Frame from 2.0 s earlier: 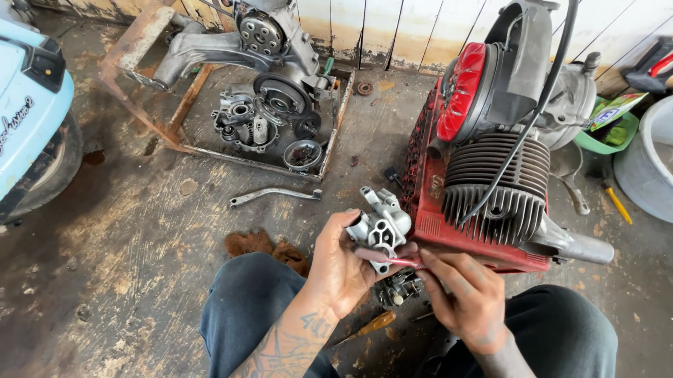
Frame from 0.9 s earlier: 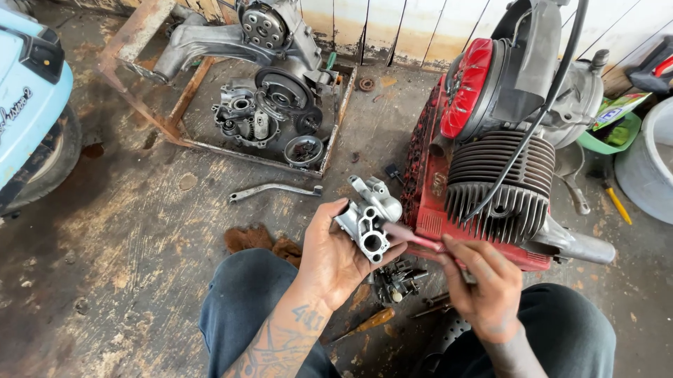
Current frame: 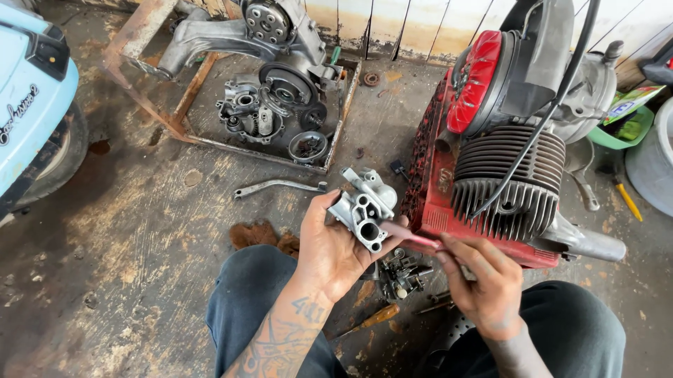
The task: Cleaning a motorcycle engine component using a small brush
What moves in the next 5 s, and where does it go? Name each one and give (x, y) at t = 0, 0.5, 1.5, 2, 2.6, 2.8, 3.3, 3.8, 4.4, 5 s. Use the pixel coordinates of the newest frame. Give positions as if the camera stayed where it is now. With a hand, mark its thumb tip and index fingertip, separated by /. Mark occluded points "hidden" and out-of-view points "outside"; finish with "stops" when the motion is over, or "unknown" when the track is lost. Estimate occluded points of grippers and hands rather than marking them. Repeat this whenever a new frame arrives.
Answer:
silver metal carburetor body: (364, 208) (361, 208) (357, 205) (356, 206) (353, 204) (353, 204) (353, 204) (359, 207) (380, 217) (383, 220)
red toothbrush: (426, 242) (401, 263) (414, 253) (404, 263) (405, 262) (416, 253) (422, 247) (400, 263) (405, 261) (406, 257)
left hand: (332, 195)/(374, 190) (328, 194)/(370, 192) (322, 193)/(370, 191) (322, 193)/(366, 187) (320, 193)/(364, 185) (318, 192)/(365, 189) (320, 192)/(366, 189) (326, 196)/(367, 191) (349, 206)/(390, 199) (353, 208)/(396, 203)
right hand: (441, 254)/(447, 235) (417, 273)/(419, 253) (430, 263)/(430, 243) (421, 270)/(423, 254) (423, 270)/(425, 253) (430, 264)/(435, 243) (440, 258)/(443, 240) (419, 271)/(421, 253) (422, 270)/(425, 250) (426, 269)/(426, 248)

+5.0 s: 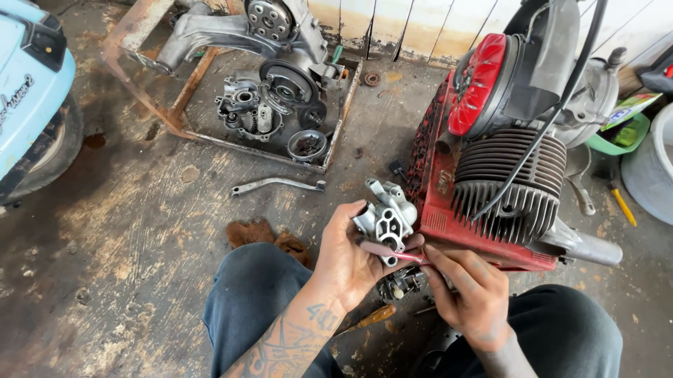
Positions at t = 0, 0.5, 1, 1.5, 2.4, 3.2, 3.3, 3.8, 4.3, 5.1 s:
silver metal carburetor body: (387, 219) (389, 221) (381, 215) (390, 214) (379, 225) (377, 225) (377, 222) (378, 219) (387, 225) (371, 211)
red toothbrush: (409, 257) (439, 239) (443, 242) (430, 243) (447, 246) (448, 248) (458, 237) (432, 254) (438, 249) (435, 246)
left hand: (357, 206)/(401, 203) (363, 207)/(404, 214) (372, 211)/(371, 209) (407, 242)/(373, 191) (361, 222)/(376, 200) (352, 205)/(388, 205) (354, 205)/(377, 197) (348, 202)/(387, 201) (363, 209)/(392, 210) (337, 199)/(394, 204)
right hand: (429, 269)/(430, 249) (452, 251)/(459, 231) (455, 253)/(461, 235) (438, 263)/(440, 245) (450, 256)/(453, 235) (457, 261)/(462, 235) (468, 251)/(472, 227) (441, 263)/(445, 237) (447, 257)/(456, 231) (449, 260)/(454, 231)

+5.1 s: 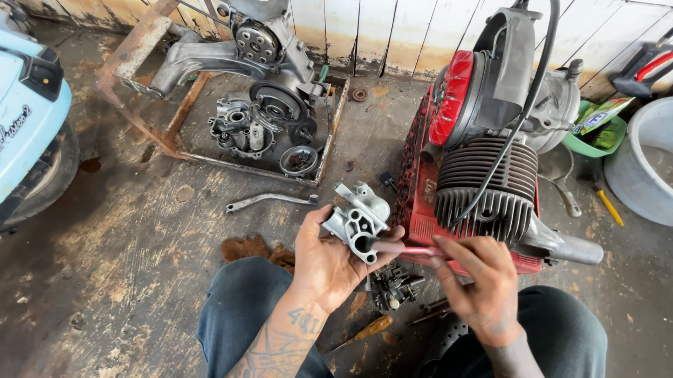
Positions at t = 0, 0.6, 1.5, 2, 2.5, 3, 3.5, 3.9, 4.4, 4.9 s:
silver metal carburetor body: (357, 219) (364, 228) (362, 232) (357, 236) (369, 237) (372, 242) (370, 243) (360, 228) (351, 216) (377, 240)
red toothbrush: (420, 251) (431, 255) (416, 259) (418, 266) (431, 255) (442, 247) (444, 248) (439, 244) (422, 248) (432, 255)
left hand: (324, 209)/(380, 213) (332, 212)/(387, 206) (329, 220)/(367, 214) (327, 211)/(379, 215) (332, 209)/(377, 210) (342, 220)/(383, 214) (342, 218)/(384, 217) (350, 227)/(357, 202) (349, 225)/(340, 190) (391, 258)/(365, 208)
right hand: (433, 264)/(437, 236) (441, 265)/(447, 239) (428, 273)/(430, 248) (429, 278)/(427, 253) (439, 271)/(437, 247) (448, 262)/(451, 243) (451, 263)/(452, 241) (450, 260)/(454, 240) (432, 269)/(441, 247) (438, 276)/(435, 253)

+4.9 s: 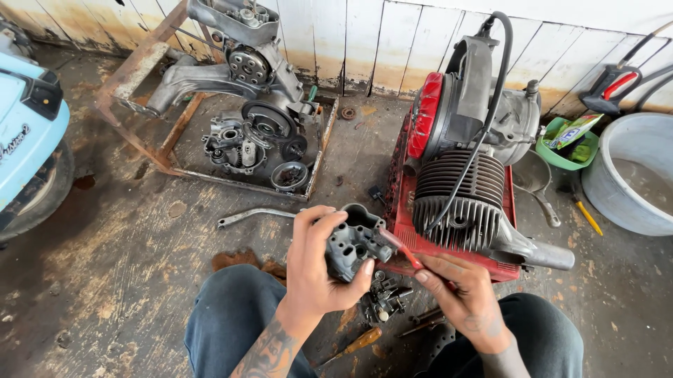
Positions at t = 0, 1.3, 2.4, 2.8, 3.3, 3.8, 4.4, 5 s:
silver metal carburetor body: (355, 244) (375, 268) (398, 294) (372, 268) (390, 278) (396, 289) (390, 279) (385, 275)
red toothbrush: (412, 259) (454, 255) (447, 257) (452, 265) (434, 278) (434, 253) (437, 266) (430, 277)
left hand: (369, 260)/(343, 213) (385, 291)/(379, 243) (405, 327)/(385, 271) (377, 296)/(345, 239) (398, 312)/(377, 260) (403, 319)/(382, 262) (400, 311)/(374, 250) (395, 304)/(370, 246)
right hand: (418, 279)/(415, 257) (464, 257)/(459, 240) (454, 262)/(448, 246) (460, 269)/(451, 252) (442, 283)/(432, 267) (444, 260)/(441, 249) (443, 271)/(437, 257) (442, 282)/(432, 265)

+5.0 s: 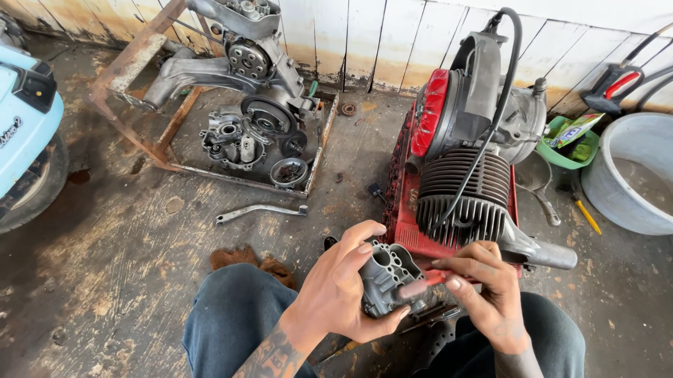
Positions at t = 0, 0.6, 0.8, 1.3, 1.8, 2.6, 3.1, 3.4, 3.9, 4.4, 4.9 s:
silver metal carburetor body: (390, 278) (400, 289) (402, 290) (403, 289) (385, 272) (369, 252) (369, 253) (370, 253) (369, 244) (366, 240) (372, 247)
red toothbrush: (434, 279) (438, 261) (435, 272) (434, 266) (434, 265) (444, 272) (434, 278) (442, 270) (417, 274) (426, 263) (408, 283)
left hand: (399, 308)/(374, 249) (412, 318)/(391, 262) (414, 318)/(416, 268) (410, 314)/(390, 258) (394, 299)/(366, 234) (379, 270)/(321, 206) (374, 268)/(322, 201) (372, 262)/(324, 198) (360, 246)/(329, 199) (359, 247)/(353, 203) (356, 239)/(363, 218)
right hand: (446, 285)/(436, 267) (448, 269)/(441, 254) (441, 277)/(436, 259) (442, 272)/(437, 256) (444, 274)/(438, 257) (450, 280)/(453, 255) (442, 285)/(449, 260) (446, 275)/(451, 252) (426, 281)/(432, 256) (438, 272)/(441, 250) (418, 289)/(424, 264)

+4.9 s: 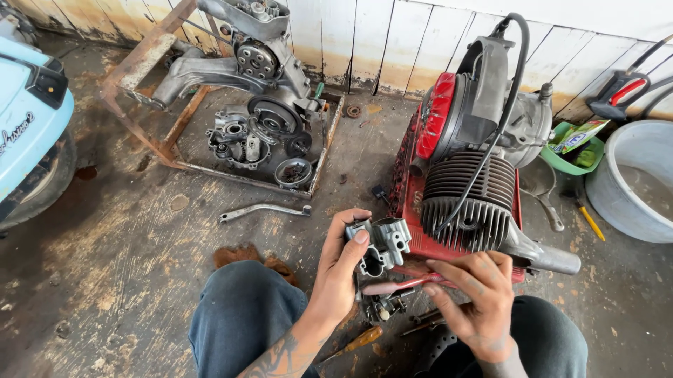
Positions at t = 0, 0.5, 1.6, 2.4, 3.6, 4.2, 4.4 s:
red toothbrush: (413, 282) (424, 276) (429, 269) (425, 268) (426, 269) (446, 270) (427, 270)
right hand: (423, 289)/(429, 264) (431, 283)/(441, 257) (440, 276)/(442, 256) (434, 274)/(440, 254) (435, 278)/(442, 257) (455, 266)/(437, 278) (442, 264)/(433, 279)

